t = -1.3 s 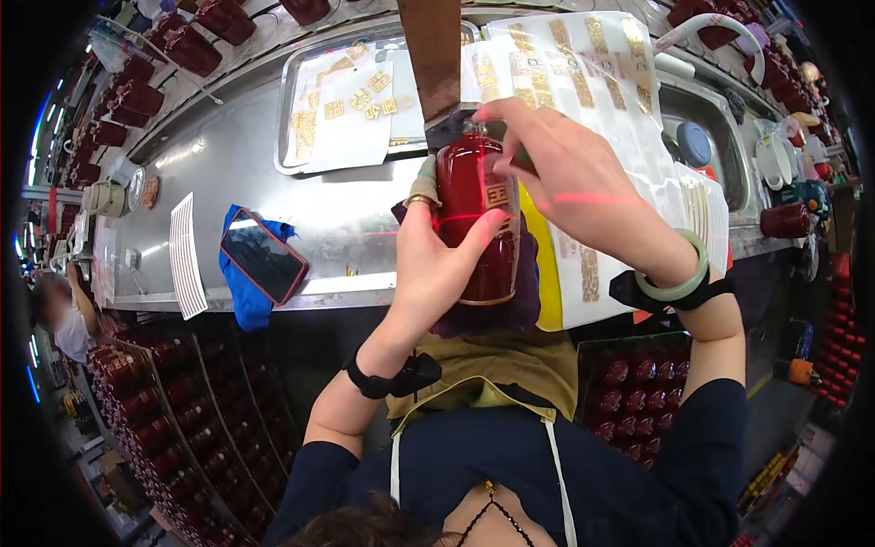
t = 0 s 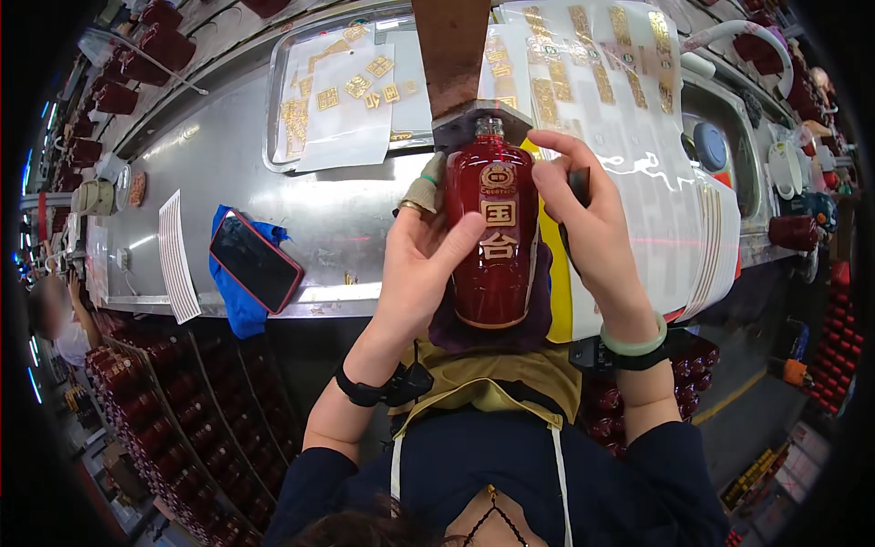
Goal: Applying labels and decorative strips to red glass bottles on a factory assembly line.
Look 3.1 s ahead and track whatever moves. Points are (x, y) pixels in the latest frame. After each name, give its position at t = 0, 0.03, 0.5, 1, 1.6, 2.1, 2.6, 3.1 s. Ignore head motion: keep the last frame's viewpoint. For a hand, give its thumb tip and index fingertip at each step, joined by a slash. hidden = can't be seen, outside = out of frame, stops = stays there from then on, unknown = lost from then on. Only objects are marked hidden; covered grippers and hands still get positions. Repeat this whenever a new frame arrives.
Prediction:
small dark scraper pad: (578, 187) (578, 193) (570, 213) (569, 215) (569, 194) (561, 198) (494, 137) (574, 225)
right hand: (526, 174)/(524, 147) (526, 180)/(526, 150) (512, 211)/(532, 154) (511, 214)/(533, 156) (509, 186)/(522, 149) (547, 162)/(550, 127) (521, 137)/(485, 110) (519, 232)/(538, 170)

